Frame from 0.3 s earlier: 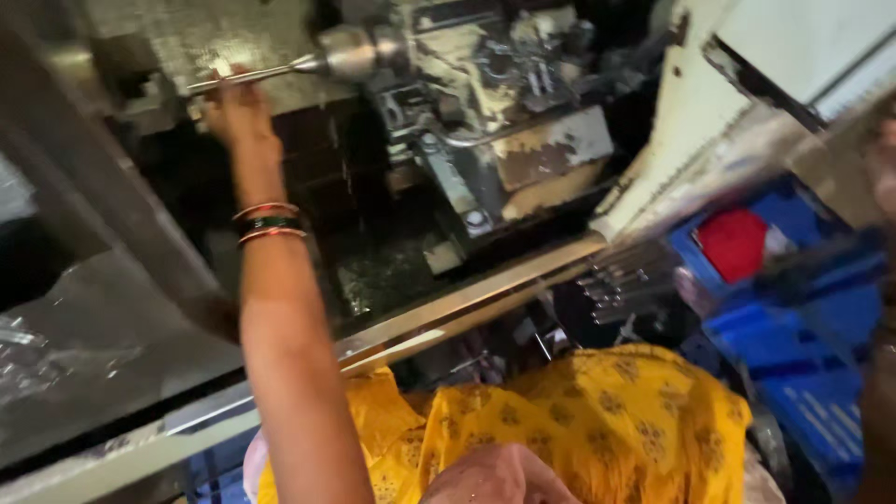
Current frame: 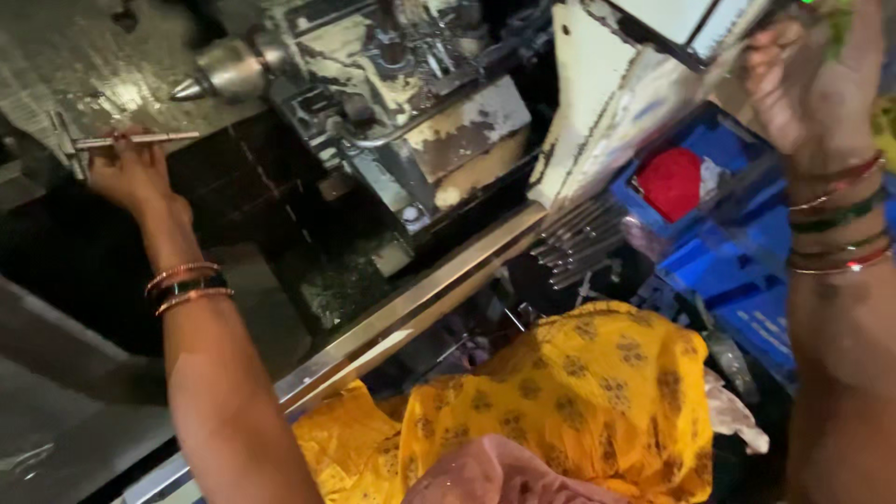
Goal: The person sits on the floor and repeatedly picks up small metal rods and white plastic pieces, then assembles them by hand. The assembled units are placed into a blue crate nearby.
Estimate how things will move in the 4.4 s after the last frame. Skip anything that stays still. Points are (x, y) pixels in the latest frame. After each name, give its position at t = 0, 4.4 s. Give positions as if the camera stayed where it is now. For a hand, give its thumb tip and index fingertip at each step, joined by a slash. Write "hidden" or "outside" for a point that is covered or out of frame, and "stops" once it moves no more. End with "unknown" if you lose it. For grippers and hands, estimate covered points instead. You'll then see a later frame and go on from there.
steel shaft: (134, 140) (572, 298)
small metal lathe dog clamp: (67, 144) (604, 284)
left hand: (109, 100)/(101, 90) (107, 50)/(95, 47)

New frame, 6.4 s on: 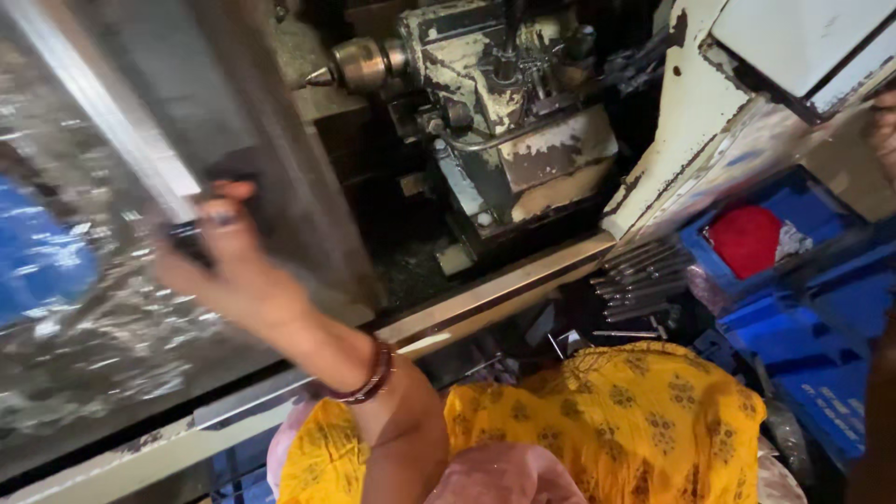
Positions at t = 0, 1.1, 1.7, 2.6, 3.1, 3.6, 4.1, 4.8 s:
sliding lathe door with plastic-covered window: (140, 224) (400, 205) (360, 227) stops
steel shaft: (627, 333) hidden (641, 294) hidden hidden hidden hidden hidden
steel shaft: hidden hidden hidden (716, 350) (727, 350) (714, 332) (596, 300) (559, 301)
slotted square metal gauge: hidden hidden hidden hidden hidden hidden (565, 352) (520, 336)
left hand: (214, 210)/(160, 204) (688, 137)/(672, 109) (608, 383)/(627, 374) (597, 382)/(613, 374) (601, 374)/(619, 363) (590, 342)/(610, 328) (558, 309)/(584, 337) (508, 315)/(522, 327)
right hand: outside/(868, 68) (624, 319)/(610, 315) (633, 303)/(632, 303) (719, 386)/(723, 361) (730, 371)/(737, 361) (721, 354)/(718, 338) (591, 330)/(589, 313) (571, 303)/(564, 295)

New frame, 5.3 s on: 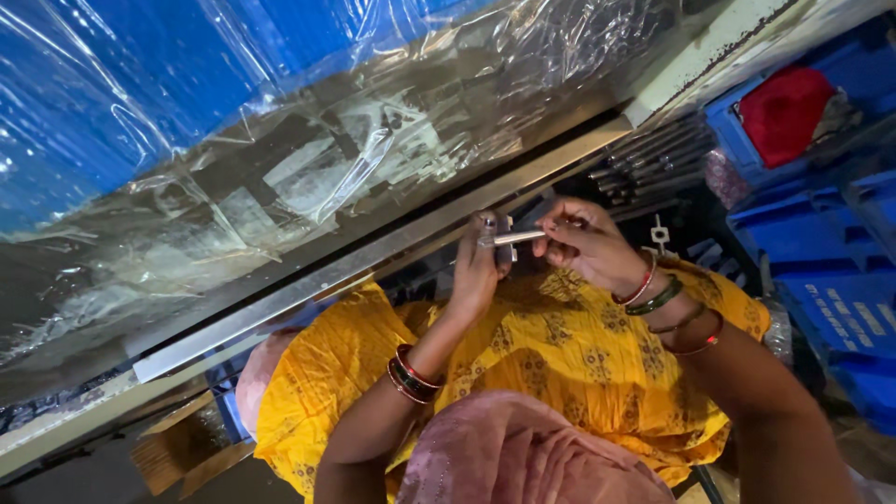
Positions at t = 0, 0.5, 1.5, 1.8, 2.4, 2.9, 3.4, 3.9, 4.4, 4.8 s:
steel shaft: (529, 235) (530, 232) (529, 233) (531, 235) (539, 224) (541, 246) (665, 221) (780, 198) hidden hidden
slotted square metal gauge: (505, 244) (500, 240) (504, 244) (505, 243) (552, 243) (552, 266) (511, 276) (491, 273) (503, 277) (506, 278)
left hand: (487, 220)/(506, 224) (486, 227)/(498, 224) (490, 226)/(504, 228) (490, 223)/(505, 228) (528, 245)/(541, 260) (530, 249)/(545, 263) (496, 235)/(502, 253) (485, 247)/(492, 254) (498, 250)/(503, 252) (503, 249)/(509, 252)
right hand: (552, 222)/(549, 225) (543, 235)/(544, 228) (532, 238)/(528, 221) (535, 244)/(526, 224) (531, 272)/(537, 216) (525, 287)/(541, 255) (509, 305)/(534, 293) (734, 222)/(764, 226) (729, 282)/(744, 258) (710, 257)/(727, 234)

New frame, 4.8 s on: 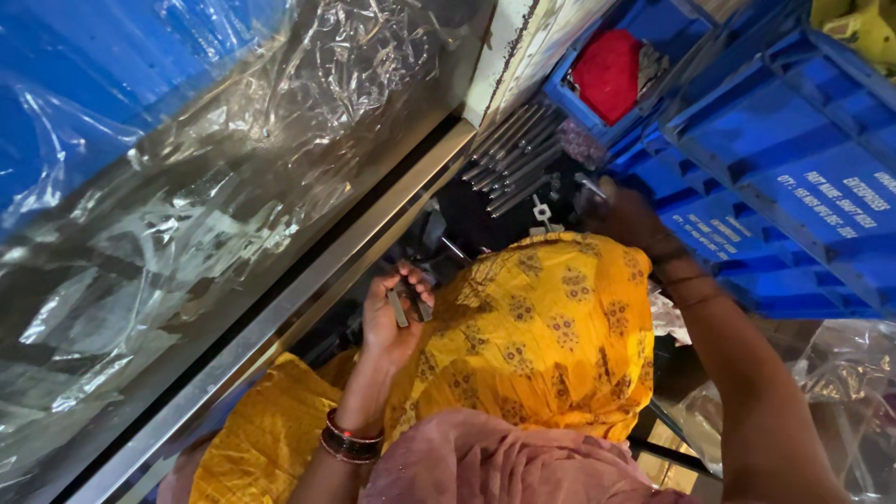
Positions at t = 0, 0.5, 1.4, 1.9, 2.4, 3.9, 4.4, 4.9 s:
slotted square metal gauge: (407, 302) (437, 309) (454, 263) (447, 273) (399, 292) (439, 257) (442, 276) (423, 277)
steel shaft: (594, 189) (551, 143) (429, 226) (432, 262) (589, 166) hidden hidden hidden
steel shaft: hidden hidden hidden hidden hidden (451, 208) (431, 262) (455, 261)
left hand: (395, 276)/(402, 277) (439, 277)/(449, 258) (440, 277)/(449, 284) (423, 271)/(441, 277) (375, 254)/(399, 265) (429, 263)/(449, 268) (422, 265)/(446, 268) (398, 251)/(424, 273)
right hand: (586, 217)/(592, 193) (542, 181)/(536, 157) (445, 296)/(432, 214) (434, 306)/(425, 246) (531, 188)/(553, 186) (461, 288)/(444, 226) (460, 301)/(443, 268) (455, 271)/(445, 260)

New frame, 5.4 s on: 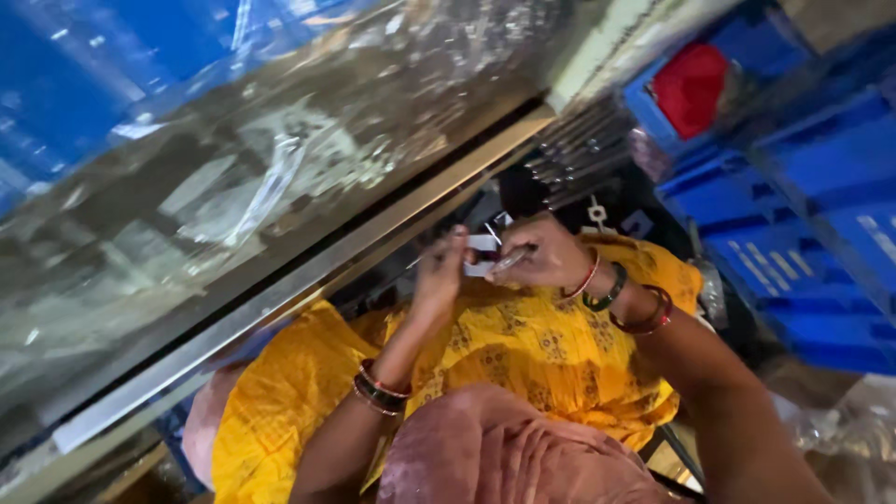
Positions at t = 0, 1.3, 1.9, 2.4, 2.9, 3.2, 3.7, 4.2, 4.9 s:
slotted square metal gauge: (480, 256) (480, 276) hidden hidden (482, 290) hidden hidden hidden hidden
steel shaft: hidden (545, 193) (508, 178) (565, 163) (488, 196) (488, 198) (481, 234) (478, 240) (480, 261)
double-slotted metal gauge: hidden (545, 241) (503, 252) (494, 239) (491, 228) (492, 232) (485, 244) (480, 241) (476, 261)
left hand: (460, 231)/(470, 257) (486, 249)/(496, 258) (503, 265)/(509, 253) (475, 239)/(490, 240) (480, 239)/(490, 237) (509, 265)/(475, 206) (519, 267)/(485, 218) (507, 259)/(483, 223) (470, 238)/(478, 257)
right hand: (496, 273)/(510, 257) (548, 244)/(554, 216) (514, 212)/(490, 187) (567, 147)/(552, 143) (485, 266)/(489, 202) (475, 255)/(475, 226) (466, 265)/(479, 245) (465, 257)/(473, 241) (484, 280)/(485, 273)

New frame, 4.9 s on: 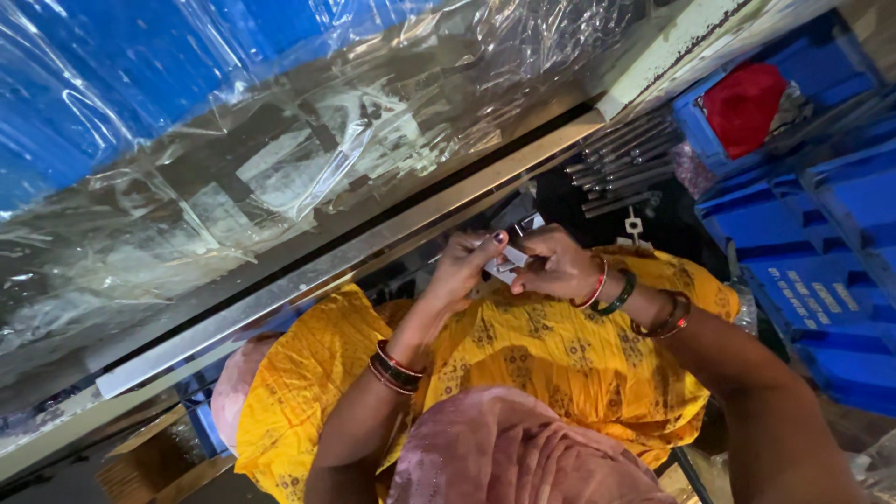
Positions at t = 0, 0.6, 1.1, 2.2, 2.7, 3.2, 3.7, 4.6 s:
steel shaft: (510, 263) (730, 144) (689, 142) (637, 168) (634, 168) (634, 170) (639, 170) (644, 170)
double-slotted metal gauge: (505, 263) (477, 246) hidden hidden hidden hidden hidden hidden
left hand: (502, 239)/(507, 259) (469, 228)/(476, 252) (650, 218)/(638, 226) (621, 166)/(628, 147) (591, 147)/(610, 147) (604, 167)/(613, 148) (603, 172)/(611, 152) (591, 164)/(599, 147)
right hand: (511, 282)/(513, 276) (695, 134)/(692, 158) (700, 167)/(692, 126) (644, 184)/(645, 162) (652, 179)/(646, 166) (656, 178)/(647, 166) (651, 181)/(655, 165) (654, 178)/(662, 163)

